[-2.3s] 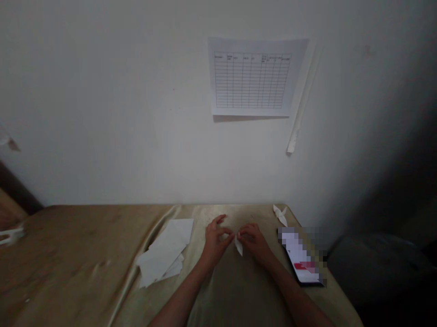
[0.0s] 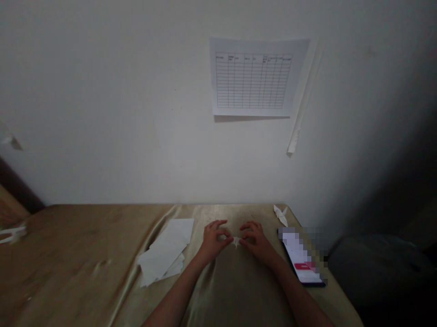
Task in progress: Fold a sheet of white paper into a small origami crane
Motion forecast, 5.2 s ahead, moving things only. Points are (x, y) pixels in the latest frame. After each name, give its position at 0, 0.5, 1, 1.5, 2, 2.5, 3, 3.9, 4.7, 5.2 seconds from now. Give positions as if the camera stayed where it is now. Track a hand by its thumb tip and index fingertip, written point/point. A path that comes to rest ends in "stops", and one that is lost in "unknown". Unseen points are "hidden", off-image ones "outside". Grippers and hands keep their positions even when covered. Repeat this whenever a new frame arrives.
small white origami crane: (236, 242) (237, 242) (236, 243) (237, 242) (238, 241) (238, 240) (238, 239) (236, 234) (267, 214) (272, 214)
left hand: (231, 240)/(230, 239) (233, 242)/(232, 242) (234, 244)/(232, 243) (233, 242)/(232, 241) (233, 241)/(231, 241) (233, 240)/(231, 240) (231, 239)/(230, 238) (229, 235)/(229, 233) (226, 234)/(223, 222) (226, 234)/(224, 223)
right hand: (240, 241)/(242, 244) (239, 242)/(240, 244) (239, 243)/(240, 246) (241, 240)/(242, 244) (241, 240)/(243, 243) (242, 240)/(243, 242) (242, 238)/(244, 241) (244, 239)/(243, 239) (272, 218)/(272, 219) (277, 220)/(276, 222)

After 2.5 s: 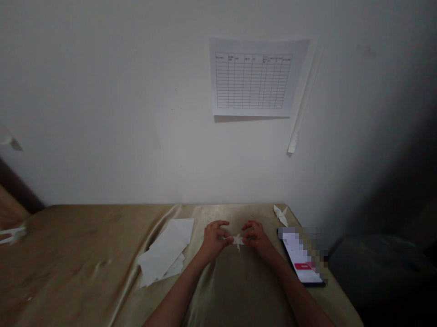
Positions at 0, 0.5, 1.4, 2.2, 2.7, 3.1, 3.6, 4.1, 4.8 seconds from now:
small white origami crane: (238, 240) (238, 239) (236, 234) (267, 214) (272, 214) (270, 213) stops
left hand: (233, 240)/(231, 240) (231, 239)/(230, 238) (229, 235)/(229, 234) (226, 234)/(223, 222) (226, 234)/(224, 223) (226, 235)/(224, 224) (227, 235)/(224, 224) (226, 236)/(225, 226) (225, 244)/(228, 232)
right hand: (242, 240)/(243, 242) (242, 239)/(244, 242) (244, 239)/(242, 239) (272, 218)/(272, 219) (277, 220)/(276, 222) (275, 219)/(274, 222) (272, 219)/(270, 222) (267, 220)/(266, 218) (242, 238)/(238, 228)

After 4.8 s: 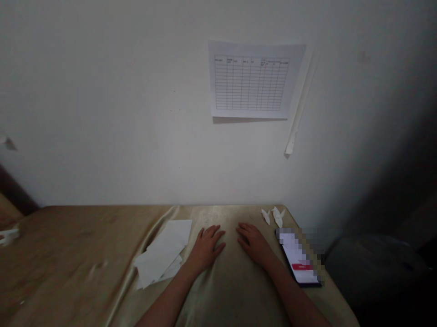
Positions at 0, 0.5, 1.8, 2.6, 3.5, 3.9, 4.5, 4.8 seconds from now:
square sheet of white paper: (178, 233) (178, 233) (221, 231) (229, 243) stops
left hand: (223, 245)/(226, 234) (191, 231)/(183, 224) (220, 238)/(221, 238) (228, 249)/(230, 233) (222, 249)/(231, 233) (225, 250)/(229, 233) (223, 252)/(221, 229) (223, 265)/(226, 241)
right hand: (240, 239)/(236, 229) (240, 239)/(237, 229) (244, 234)/(240, 227) (235, 246)/(227, 233) (244, 244)/(235, 233) (236, 248)/(232, 232) (243, 242)/(240, 228) (242, 253)/(235, 238)

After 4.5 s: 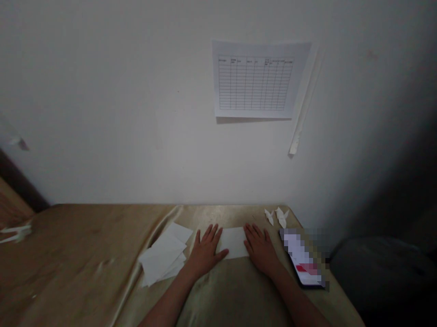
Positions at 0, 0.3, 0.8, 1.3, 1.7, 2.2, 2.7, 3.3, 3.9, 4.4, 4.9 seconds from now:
left hand: (226, 251)/(224, 229) (226, 264)/(229, 241) (225, 252)/(227, 248) (222, 243)/(225, 224) (224, 244)/(228, 240) (223, 244)/(228, 238) (223, 244)/(228, 238) (224, 243)/(228, 238) (225, 242)/(230, 237) (229, 243)/(230, 237) (231, 245)/(229, 236)
right hand: (246, 242)/(243, 228) (246, 253)/(238, 237) (246, 247)/(242, 243) (246, 237)/(242, 231) (242, 242)/(242, 239) (243, 242)/(241, 239) (243, 241)/(240, 239) (243, 240)/(240, 241) (244, 237)/(243, 241) (244, 238)/(243, 241) (237, 241)/(243, 237)

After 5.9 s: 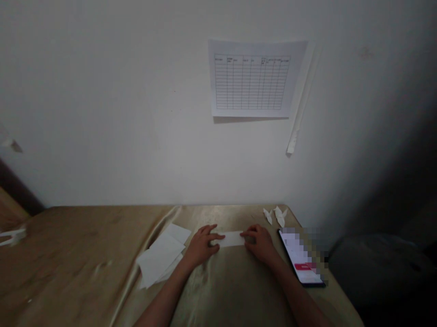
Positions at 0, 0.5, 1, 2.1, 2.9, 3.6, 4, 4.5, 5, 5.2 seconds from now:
left hand: (216, 247)/(223, 238) (228, 247)/(224, 236) (227, 247)/(224, 236) (226, 247)/(224, 236) (228, 245)/(224, 234) (217, 247)/(223, 236) (215, 246)/(223, 236) (218, 245)/(221, 229) stops
right hand: (248, 243)/(242, 235) (236, 244)/(241, 235) (237, 245)/(240, 230) (241, 245)/(241, 233) (236, 244)/(241, 233) (248, 244)/(244, 231) (248, 240)/(243, 230) (244, 244)/(242, 230) (246, 244)/(242, 234) (244, 240)/(242, 234)

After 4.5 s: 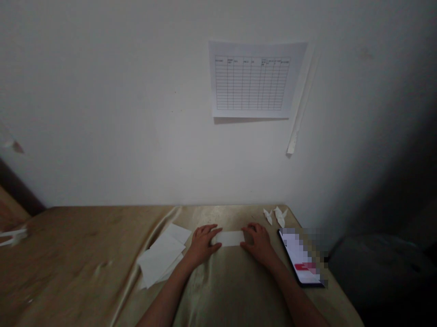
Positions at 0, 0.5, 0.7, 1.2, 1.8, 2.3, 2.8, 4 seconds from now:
square sheet of white paper: (231, 239) (230, 239) (230, 239) (232, 243) (232, 247) (232, 248) (233, 243) (232, 237)
left hand: (218, 245)/(221, 229) (218, 245)/(221, 229) (219, 244)/(222, 229) (220, 237)/(223, 236) (222, 259)/(225, 237) (223, 254)/(226, 240) (220, 244)/(225, 235) (223, 239)/(221, 242)
right hand: (244, 244)/(243, 230) (246, 244)/(242, 234) (244, 240)/(243, 234) (242, 243)/(241, 245) (242, 251)/(237, 236) (244, 247)/(240, 240) (253, 247)/(240, 241) (245, 237)/(245, 238)

